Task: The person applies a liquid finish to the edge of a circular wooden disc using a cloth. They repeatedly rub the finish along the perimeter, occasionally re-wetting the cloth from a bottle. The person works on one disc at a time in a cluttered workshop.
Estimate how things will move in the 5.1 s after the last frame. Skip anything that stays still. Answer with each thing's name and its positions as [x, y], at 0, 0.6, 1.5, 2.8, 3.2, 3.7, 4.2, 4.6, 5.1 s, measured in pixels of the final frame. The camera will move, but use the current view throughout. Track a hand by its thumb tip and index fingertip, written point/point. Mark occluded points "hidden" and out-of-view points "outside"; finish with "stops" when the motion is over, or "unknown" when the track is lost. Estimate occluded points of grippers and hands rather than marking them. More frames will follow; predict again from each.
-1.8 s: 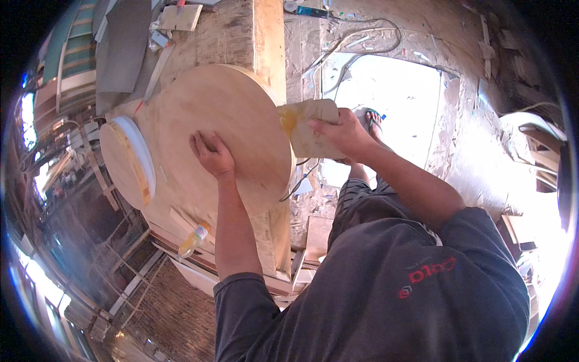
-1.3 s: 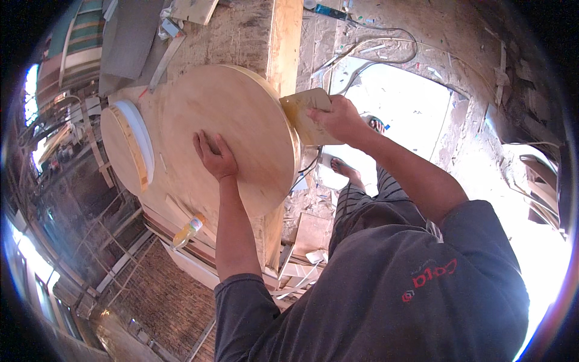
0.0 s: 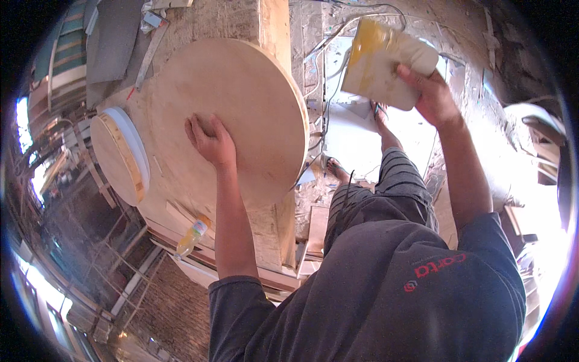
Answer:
flat glue spreader card: [387, 65] [318, 183] [325, 158] [332, 121] [315, 61] [303, 61] [311, 69] [308, 69] [320, 87]
left hand: [214, 117]/[193, 116] [223, 119]/[196, 110] [220, 122]/[194, 111] [217, 129]/[191, 116] [217, 134]/[191, 121] [215, 140]/[191, 126] [215, 139]/[190, 126] unknown
right hand: [401, 67]/[390, 53] [318, 183]/[318, 176] [329, 158]/[328, 153] [337, 120]/[334, 113] [324, 64]/[311, 52] [311, 64]/[295, 58] [320, 71]/[302, 64] [319, 73]/[301, 63] [335, 92]/[316, 83]

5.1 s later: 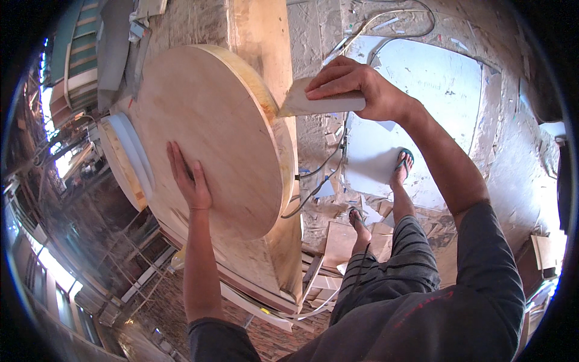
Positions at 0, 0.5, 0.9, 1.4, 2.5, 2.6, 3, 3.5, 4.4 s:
flat glue spreader card: [318, 98] [318, 106] [313, 107] [338, 116] [339, 150] [327, 160] [321, 159] [333, 178] [312, 203]
right hand: [341, 104]/[311, 94] [331, 119]/[305, 104] [325, 121]/[298, 105] [347, 137]/[327, 118] [346, 168]/[330, 154] [337, 176]/[319, 166] [328, 175]/[311, 163] [340, 194]/[325, 185] [319, 216]/[302, 211]

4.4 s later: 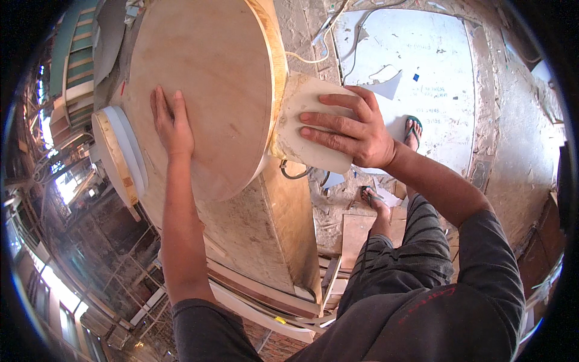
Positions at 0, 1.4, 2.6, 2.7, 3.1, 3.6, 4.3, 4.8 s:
flat glue spreader card: [317, 124] outside outside outside outside [286, 4] [298, 14] [319, 18]
left hand: [177, 93]/[157, 87] [187, 108]/[161, 94] [183, 109]/[160, 98] stops
right hand: [329, 147]/[305, 130] outside outside outside outside [298, 5]/[283, 1] [318, 13]/[290, 7] [331, 23]/[313, 15]

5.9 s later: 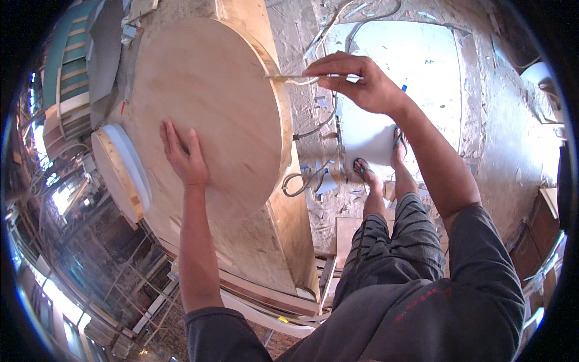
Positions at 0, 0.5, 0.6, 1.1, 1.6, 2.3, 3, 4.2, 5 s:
large round plywood disc: [213, 118] [213, 118] [213, 118] [213, 118] [213, 118] [213, 118] [213, 118] [220, 111] [231, 95]
flat glue spreader card: [309, 78] [321, 110] [334, 97] [323, 127] [319, 95] [345, 122] [478, 92] hidden hidden
right hand: [319, 83]/[306, 73] [332, 116]/[319, 102] [338, 107]/[327, 93] [327, 135]/[314, 119] [329, 103]/[312, 91] [363, 122]/[341, 111] [491, 95]/[470, 76] unknown

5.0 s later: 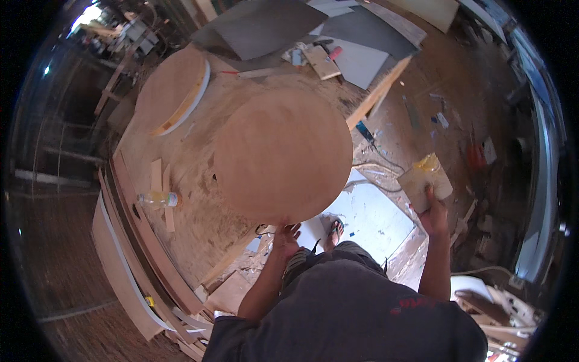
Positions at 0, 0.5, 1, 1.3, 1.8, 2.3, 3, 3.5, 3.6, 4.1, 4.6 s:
flat glue spreader card: [425, 183] [432, 190] [433, 190] [427, 186] [417, 205] [358, 223] [320, 213] [326, 205] [327, 204] [336, 192] [341, 181]
left hand: [279, 217]/[293, 219] [253, 212]/[267, 206] [254, 211]/[262, 196] [253, 215]/[259, 196] [278, 211]/[287, 205] [276, 164]/[268, 153] [285, 146]/[275, 128] [284, 147]/[274, 129] [283, 147]/[273, 129] [281, 149]/[271, 130] [278, 150]/[270, 131]
right hand: [425, 189]/[424, 180] [436, 198]/[430, 193] [439, 195]/[428, 194] [433, 190]/[424, 187] [424, 210]/[417, 204] [360, 228]/[354, 227] [319, 219]/[317, 223] [327, 209]/[325, 217] [328, 209]/[326, 214] [339, 196]/[338, 204] [344, 184]/[342, 190]

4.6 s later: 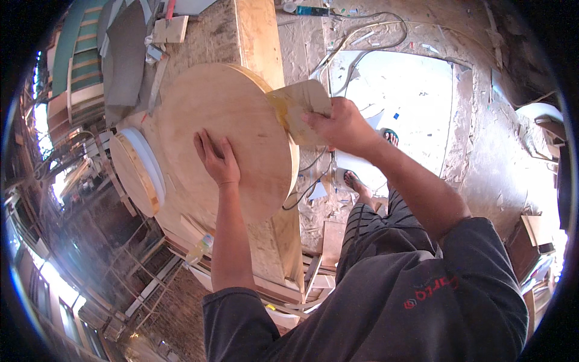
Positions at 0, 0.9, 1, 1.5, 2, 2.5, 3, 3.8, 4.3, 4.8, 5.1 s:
flat glue spreader card: [301, 112] [359, 124] [347, 159] [312, 192] [315, 179] [323, 162] [324, 143] [331, 146] [319, 129] [312, 117] [319, 114]
left hand: [223, 137]/[202, 130] [224, 134]/[201, 127] [224, 133]/[201, 126] [226, 122]/[202, 116] [224, 122]/[200, 116] [221, 124]/[199, 118] [221, 125]/[198, 118] [219, 132]/[198, 125] [217, 136]/[198, 128] [215, 139]/[196, 131] [214, 141]/[195, 132]
right hand: [305, 114]/[316, 118] [360, 131]/[356, 124] [348, 164]/[346, 156] [309, 195]/[310, 189] [316, 183]/[316, 180] [323, 170]/[321, 165] [334, 146]/[331, 135] [342, 148]/[324, 145] [329, 136]/[311, 133] [325, 120]/[307, 122] [330, 116]/[311, 118]

